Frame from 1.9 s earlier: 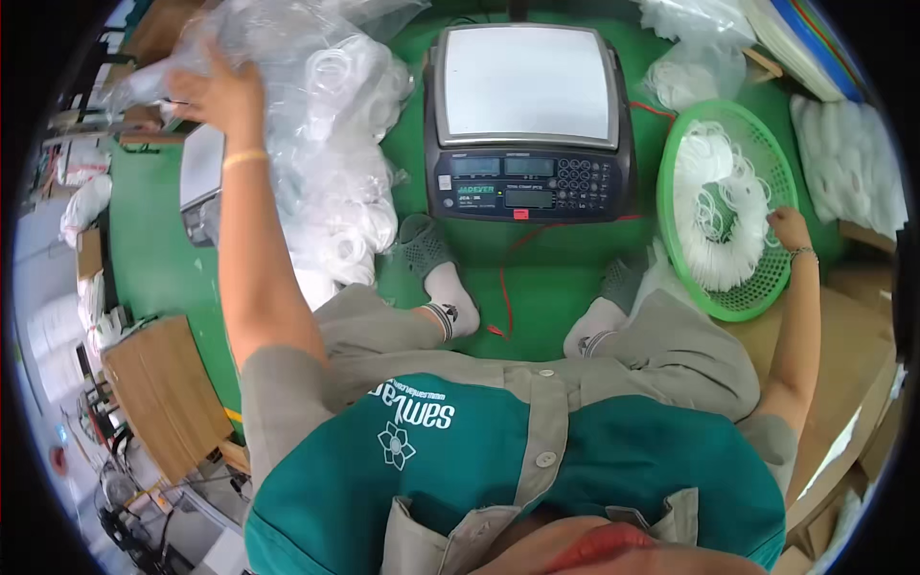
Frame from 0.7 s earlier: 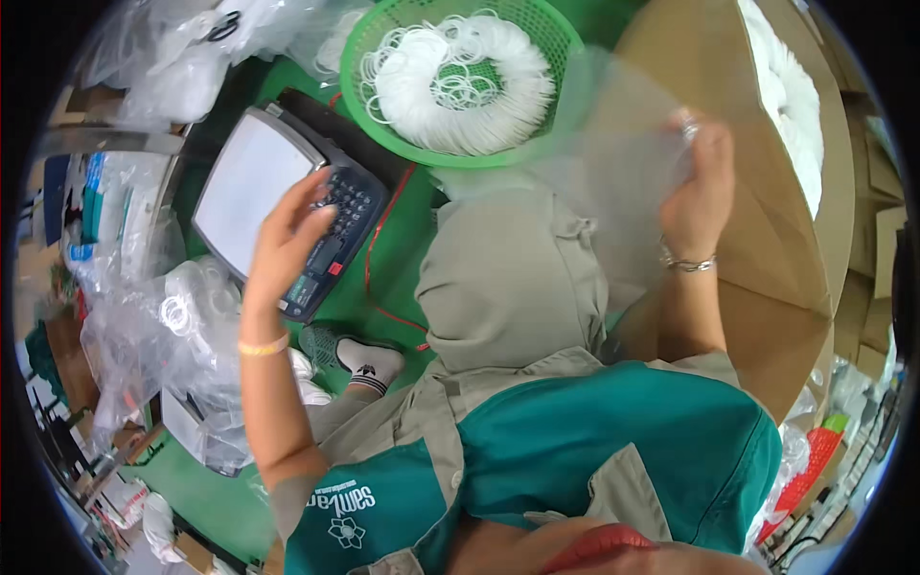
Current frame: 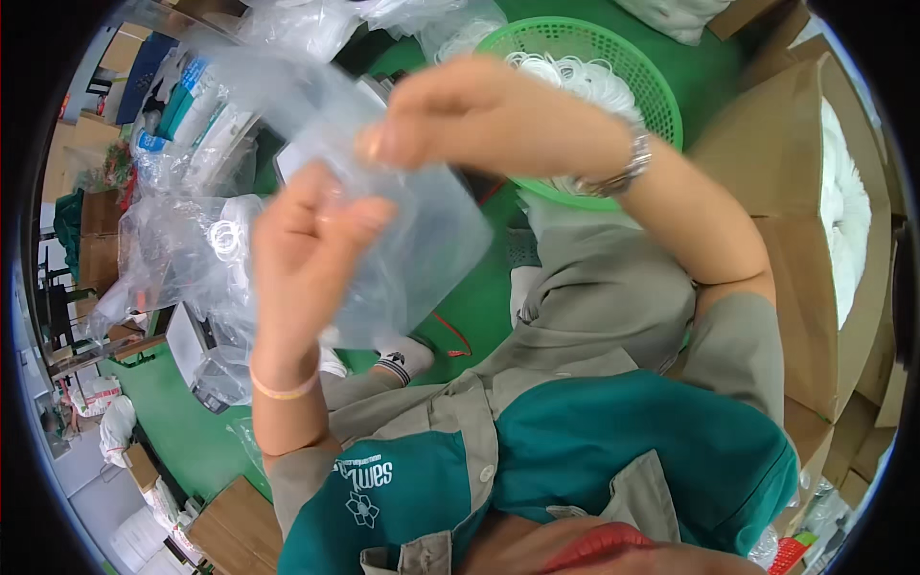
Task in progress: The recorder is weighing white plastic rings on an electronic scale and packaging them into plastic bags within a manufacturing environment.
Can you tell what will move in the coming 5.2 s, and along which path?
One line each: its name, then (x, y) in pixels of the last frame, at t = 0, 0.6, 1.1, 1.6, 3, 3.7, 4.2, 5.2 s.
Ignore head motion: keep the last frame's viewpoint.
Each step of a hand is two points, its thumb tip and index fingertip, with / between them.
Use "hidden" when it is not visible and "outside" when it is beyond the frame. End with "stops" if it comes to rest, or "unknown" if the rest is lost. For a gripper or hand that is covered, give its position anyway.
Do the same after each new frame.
clear plastic bag: (381, 208) (451, 234) (434, 206) (416, 179) (439, 202) (441, 186) (443, 173) (364, 197)
bunch of white plastic rings: hidden hidden hidden (531, 108) (527, 122) (463, 210) (462, 202) (400, 231)
left hand: (360, 201)/(343, 213) (367, 223)/(382, 206) (366, 232)/(371, 201) (344, 223)/(363, 186) (447, 179)/(426, 108) (390, 253)/(373, 162) (376, 249)/(369, 162) (195, 161)/(200, 72)
right hand: (395, 115)/(438, 141) (491, 187)/(497, 188) (486, 98)/(487, 93) (529, 98)/(541, 77) (565, 111)/(532, 91) (508, 91)/(502, 99) (525, 119)/(522, 95) (414, 119)/(396, 110)

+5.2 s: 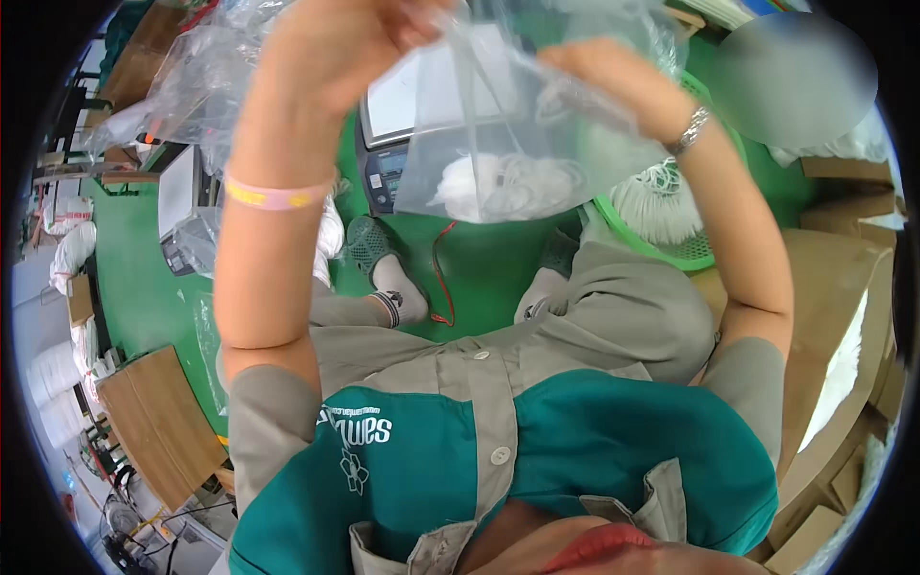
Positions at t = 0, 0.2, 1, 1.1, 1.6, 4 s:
clear plastic bag: (503, 137) (436, 72) (336, 81) (372, 88) (341, 88) (317, 173)
bunch of white plastic rings: (506, 187) (442, 106) (368, 88) (403, 94) (391, 95) (391, 95)
small bundle of white plastic rings: hidden hidden hidden hidden (238, 99) (302, 198)
right hand: (567, 92)/(553, 72) outside outside outside outside outside/(356, 0)

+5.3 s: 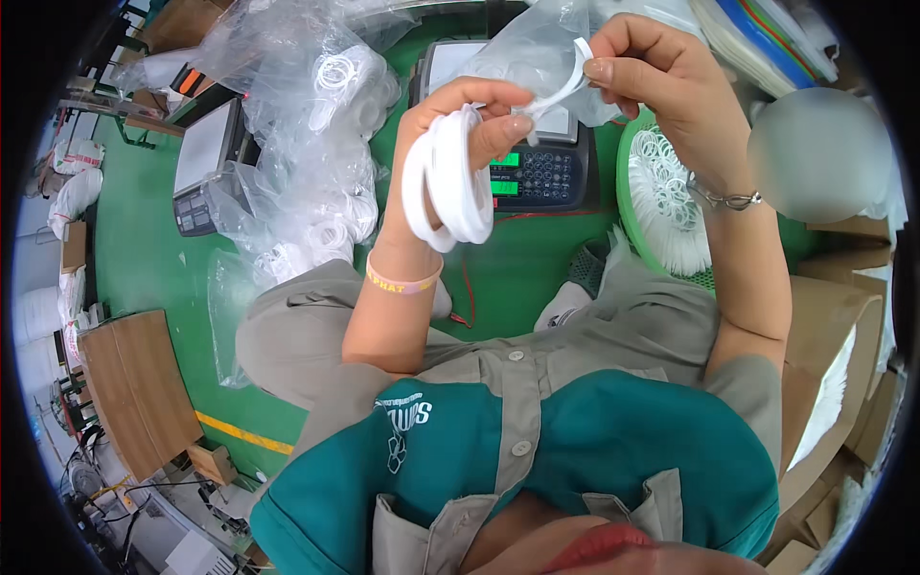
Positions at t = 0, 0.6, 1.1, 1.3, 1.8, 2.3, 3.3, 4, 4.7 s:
clear plastic bag: (532, 60) (532, 60) (532, 60) (532, 60) (532, 60) (532, 60) (529, 76) (538, 59) (541, 85)
bunch of white plastic rings: (509, 85) (509, 85) (509, 85) (509, 85) (509, 85) (509, 85) (509, 85) (477, 52) (481, 76)
small bundle of white plastic rings: (448, 175) (400, 157) (428, 157) (450, 163) (418, 146) (430, 166) (417, 137) (495, 108) (496, 124)
few white plastic rings: (561, 83) (505, 101) (494, 70) (518, 70) (488, 76) (537, 124) hidden hidden hidden
left hand: (527, 120)/(522, 98) (445, 90)/(459, 101) (470, 80)/(491, 92) (491, 90)/(513, 100) (446, 77)/(466, 73) (490, 93)/(504, 111) (423, 96)/(423, 119) (514, 89)/(520, 92) (510, 99)/(515, 98)
right hand: (594, 62)/(597, 72) (567, 88)/(565, 103) (577, 50)/(573, 50) (530, 83)/(541, 85) (542, 81)/(526, 105) (538, 81)/(525, 102) (611, 47)/(610, 54) (514, 41)/(508, 41) (518, 82)/(517, 73)

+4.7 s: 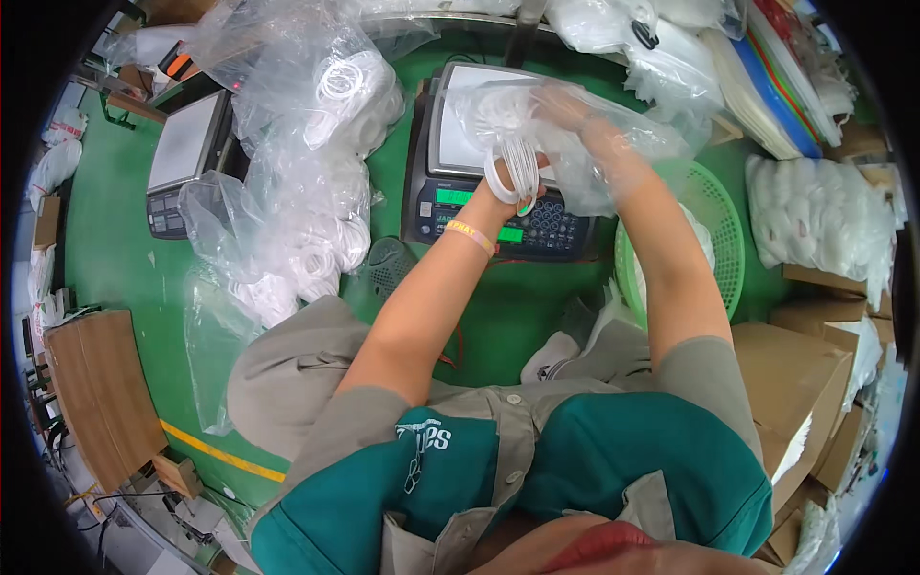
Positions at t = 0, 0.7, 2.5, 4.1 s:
clear plastic bag: (561, 129) (598, 129) (648, 268) (573, 128)
bunch of white plastic rings: (503, 112) (532, 110) hidden (524, 114)
small bundle of white plastic rings: (513, 170) (558, 175) (543, 274) (493, 185)
few white plastic rings: hidden hidden (688, 286) (608, 96)
left hand: (533, 145)/(537, 143) (577, 136)/(593, 126) (593, 236)/(600, 212) (516, 155)/(524, 150)
right hand: (535, 120)/(534, 110) (550, 125)/(549, 113) (699, 312)/(653, 188) (624, 96)/(617, 90)

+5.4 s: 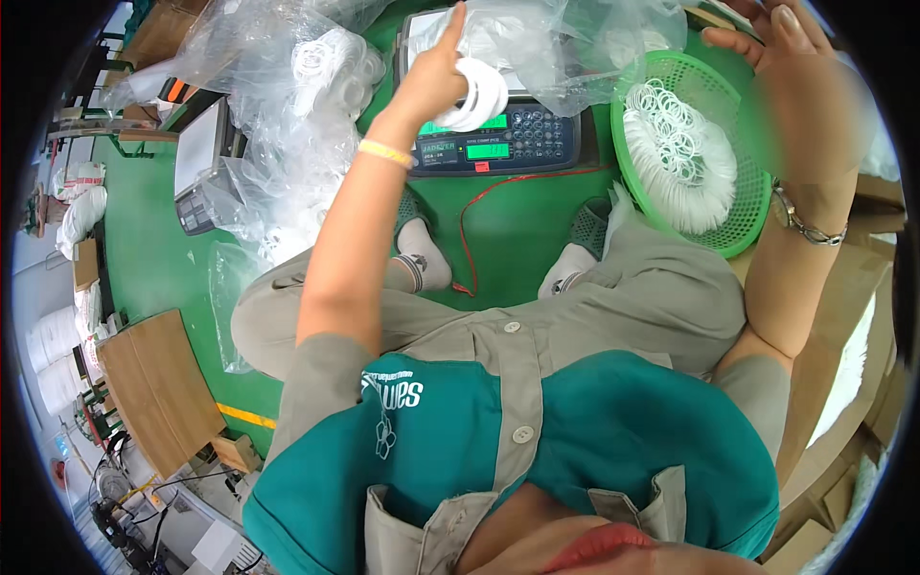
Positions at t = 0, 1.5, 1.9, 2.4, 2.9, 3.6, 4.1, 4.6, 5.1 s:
clear plastic bag: (539, 50) (524, 38) (508, 4) (282, 89) (249, 129) hidden hidden hidden hidden
clear plastic bag: hidden hidden hidden hidden hidden (654, 288) (760, 241) (648, 117) (504, 118)
bunch of white plastic rings: (503, 46) (494, 47) (503, 38) (340, 90) hidden hidden hidden hidden hidden
small bundle of white plastic rings: (471, 95) (491, 103) outside (190, 118) (180, 150) (332, 102) (551, 91) (538, 90) (353, 59)
left hand: (459, 72)/(456, 6) (469, 80)/(468, 12) outside (166, 119)/(165, 129) (196, 133)/(193, 129) (352, 77)/(351, 78) (608, 86)/(603, 85) (609, 71)/(591, 75) (366, 28)/(379, 10)
right hand: (781, 11)/outside (605, 13)/(597, 13) (675, 28)/(658, 22) (648, 43)/(634, 39) (716, 84)/(706, 81) (668, 303)/(672, 303) (838, 264)/(825, 247) (756, 55)/(744, 48) (615, 102)/(626, 126)

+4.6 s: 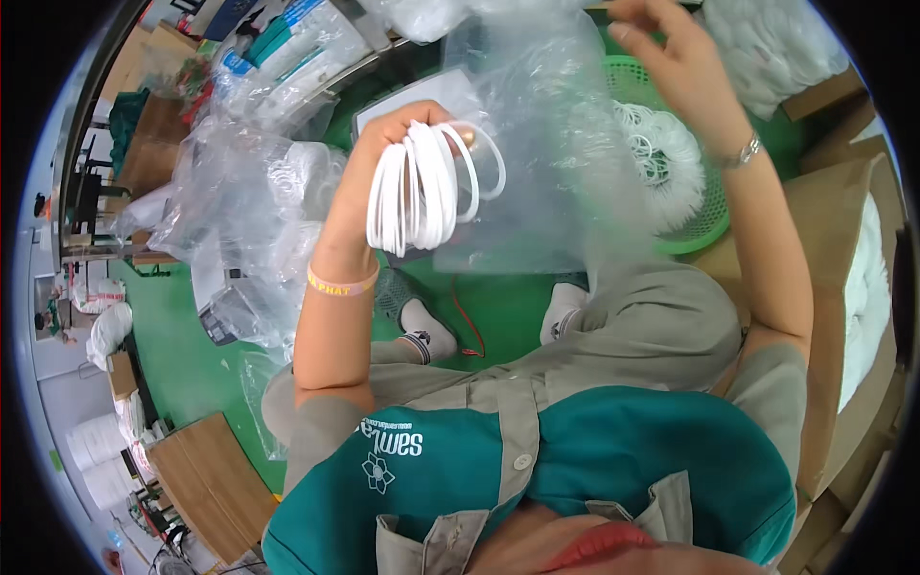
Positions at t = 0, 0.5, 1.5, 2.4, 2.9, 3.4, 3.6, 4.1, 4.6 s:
clear plastic bag: (532, 158) (424, 205) (462, 272) (534, 119) (421, 140) (323, 106) (361, 121) (553, 203) (544, 184)
small bundle of white plastic rings: (420, 184) (295, 191) hidden (593, 165) (539, 173) (465, 169) (484, 215) (581, 259) (553, 222)
bunch of white plastic rings: hidden hidden hidden (678, 167) (664, 161) (671, 126) (681, 126) (709, 121) (576, 101)
left hand: (472, 138)/(463, 147) (295, 163)/(302, 142) (444, 324)/(461, 308) (503, 148)/(508, 134) (153, 131)/(208, 122) (37, 236)/(54, 158) (61, 306)/(61, 214) (456, 155)/(462, 119) (503, 137)/(490, 65)
right hand: (620, 31)/(610, 30) (512, 151)/(530, 169) (538, 192)/(543, 218) (680, 191)/(674, 142) (672, 178)/(670, 153) (675, 140)/(687, 130) (682, 137)/(693, 133) (708, 132)/(715, 117) (607, 129)/(594, 96)

